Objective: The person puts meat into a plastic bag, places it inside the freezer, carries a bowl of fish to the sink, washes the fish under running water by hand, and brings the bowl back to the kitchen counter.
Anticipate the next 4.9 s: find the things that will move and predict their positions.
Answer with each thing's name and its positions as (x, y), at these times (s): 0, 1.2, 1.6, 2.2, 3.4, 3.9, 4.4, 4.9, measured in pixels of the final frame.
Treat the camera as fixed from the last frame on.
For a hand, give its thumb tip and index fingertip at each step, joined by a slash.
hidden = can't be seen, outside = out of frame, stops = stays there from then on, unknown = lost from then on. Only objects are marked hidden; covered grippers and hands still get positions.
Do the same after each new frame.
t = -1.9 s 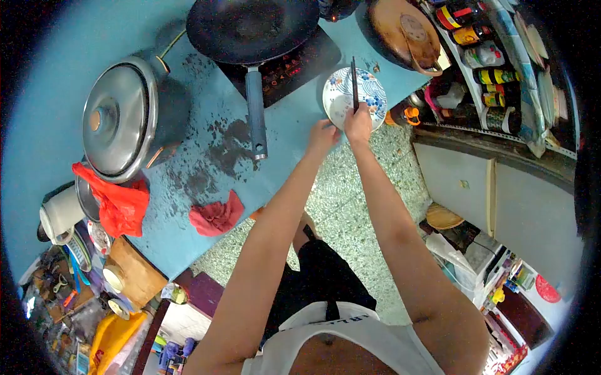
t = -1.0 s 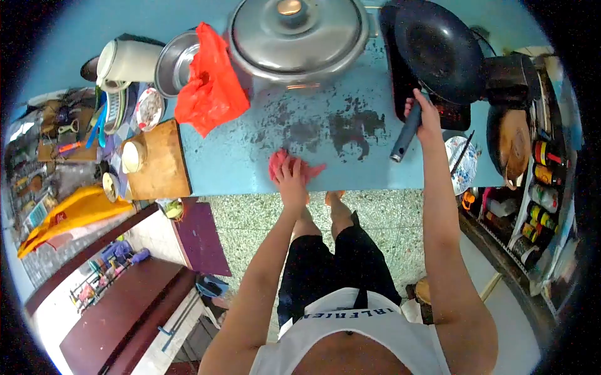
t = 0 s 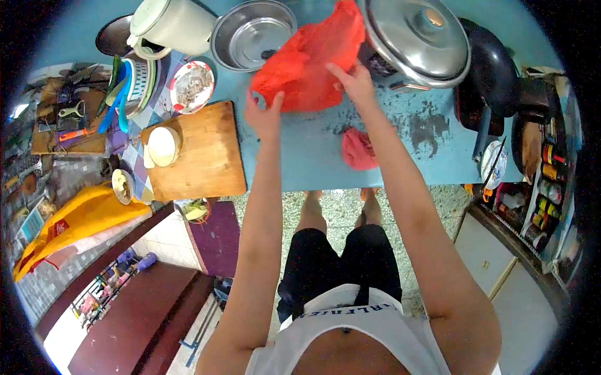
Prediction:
red plastic bag: (308, 64) (288, 136) (290, 132) (292, 136) (300, 140) (296, 139) (289, 139) (291, 147)
steel bowl with handles: (254, 36) (254, 36) (254, 36) (254, 36) (254, 36) (252, 39) (282, 55) (283, 60)
raw grey shrimp: hidden hidden hidden hidden hidden hidden (271, 135) (263, 101)
left hand: (277, 92)/(250, 90) (274, 144)/(262, 129) (280, 144)/(259, 119) (278, 132)/(266, 120) (278, 150)/(269, 117) (257, 65)/(246, 66) (261, 81)/(260, 75) (282, 129)/(281, 115)
right hand: (329, 64)/(334, 58) (310, 149)/(309, 131) (297, 132)/(308, 114) (304, 126)/(310, 115) (299, 132)/(298, 120) (299, 137)/(299, 126) (299, 143)/(304, 133) (302, 109)/(306, 109)

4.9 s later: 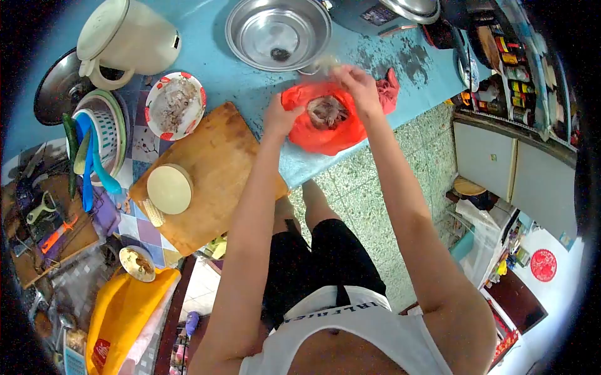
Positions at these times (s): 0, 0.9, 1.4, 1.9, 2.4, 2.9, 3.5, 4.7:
red plastic bag: (324, 118) (327, 121) (328, 120) (322, 124) (331, 121) (336, 119) (332, 122) (337, 120)
raw grey shrimp: (324, 64) (290, 47) (290, 47) (290, 47) (290, 47) (290, 47) (290, 47) hidden
raw grey shrimp: hidden hidden (324, 107) (303, 50) (287, 49) (287, 49) hidden hidden
left hand: (302, 106)/(289, 95) (302, 124)/(303, 104) (300, 124)/(301, 105) (297, 122)/(302, 104) (311, 125)/(311, 111) (317, 136)/(315, 106) (310, 129)/(309, 106) (307, 117)/(296, 92)
right hand: (336, 71)/(335, 72) (326, 131)/(330, 117) (335, 110)/(332, 110) (314, 54)/(309, 56) (357, 127)/(361, 113) (339, 115)/(341, 104) (327, 52)/(323, 48) (342, 115)/(346, 106)

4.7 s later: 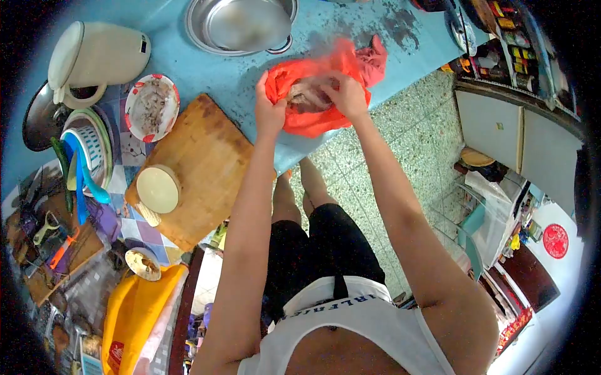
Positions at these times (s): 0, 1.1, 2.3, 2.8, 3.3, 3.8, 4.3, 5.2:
left hand: (283, 97)/(267, 72) (280, 105)/(279, 91) (280, 104)/(283, 87) (281, 103)/(283, 86) (276, 104)/(278, 92) (294, 123)/(275, 90) (288, 121)/(267, 92) (294, 123)/(273, 90)
right hand: (322, 90)/(326, 79) (281, 70)/(285, 58) (312, 95)/(302, 86) (316, 51)/(316, 54) (315, 86)/(317, 70) (329, 127)/(333, 91) (329, 117)/(330, 102) (324, 118)/(331, 112)

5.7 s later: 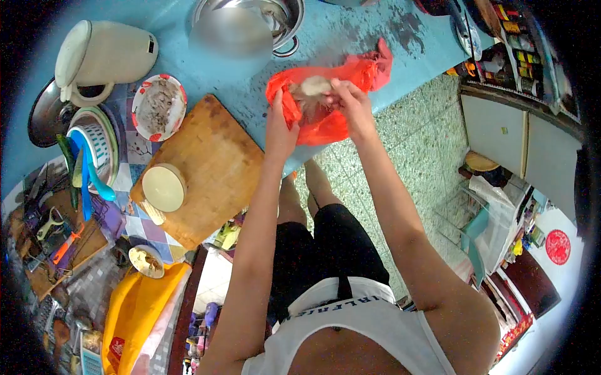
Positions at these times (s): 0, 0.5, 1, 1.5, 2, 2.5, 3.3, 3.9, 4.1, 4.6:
red plastic bag: (315, 103) (317, 103) (354, 118) (479, 187) (514, 181) (527, 153) (506, 97) (495, 93) (494, 93) (495, 115)
grey freezer door: (493, 132) (493, 132) (493, 132) (493, 132) (493, 132) (493, 132) (498, 137) (500, 132) (495, 127) (494, 156)
left hand: (296, 122)/(279, 90) (286, 116)/(272, 89) (357, 135)/(331, 90) (487, 200)/(486, 188) (519, 173)/(515, 166) (532, 155)/(535, 152) (508, 91)/(504, 88) (497, 87)/(495, 86) (496, 88)/(495, 87) (497, 109)/(496, 110)
right hand: (336, 82)/(331, 88) (352, 99)/(372, 83) (355, 144)/(358, 130) (487, 167)/(485, 162) (519, 187)/(516, 176) (526, 150)/(524, 145) (520, 112)/(524, 120) (521, 111)/(524, 120) (517, 119)/(520, 127) (510, 145)/(513, 154)

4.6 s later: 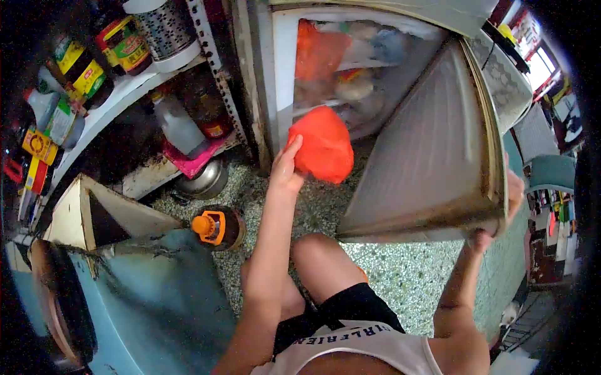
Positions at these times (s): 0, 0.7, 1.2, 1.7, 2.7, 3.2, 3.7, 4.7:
red plastic bag: (321, 143) (337, 87) (333, 84) (329, 82) (327, 81) (330, 83) (337, 77) hidden
grey freezer door: (437, 155) (459, 162) (459, 162) (459, 162) (459, 162) (459, 162) (460, 162) (366, 87)
left hand: (300, 135)/(302, 128) (313, 75)/(317, 71) (301, 73)/(306, 69) (296, 77)/(295, 77) (302, 79)/(295, 73) (308, 83)/(305, 90) (328, 79)/(313, 76) (209, 152)/(234, 137)
right hand: (482, 242)/(500, 175) (459, 263)/(467, 261) (324, 109)/(339, 92) (322, 111)/(332, 95) (328, 86)/(339, 80) (367, 180)/(378, 158) (539, 255)/(555, 236) (277, 46)/(294, 10)

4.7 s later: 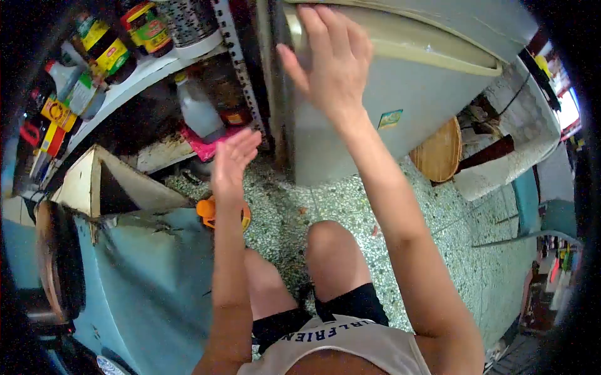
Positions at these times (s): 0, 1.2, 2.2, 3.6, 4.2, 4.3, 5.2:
grey freezer door: (390, 98) (382, 118) (382, 118) hidden hidden hidden hidden
left hand: (218, 143)/(246, 130) (251, 166)/(272, 163) unknown
right hand: (292, 46)/(311, 11) (294, 57)/(289, 7) unknown

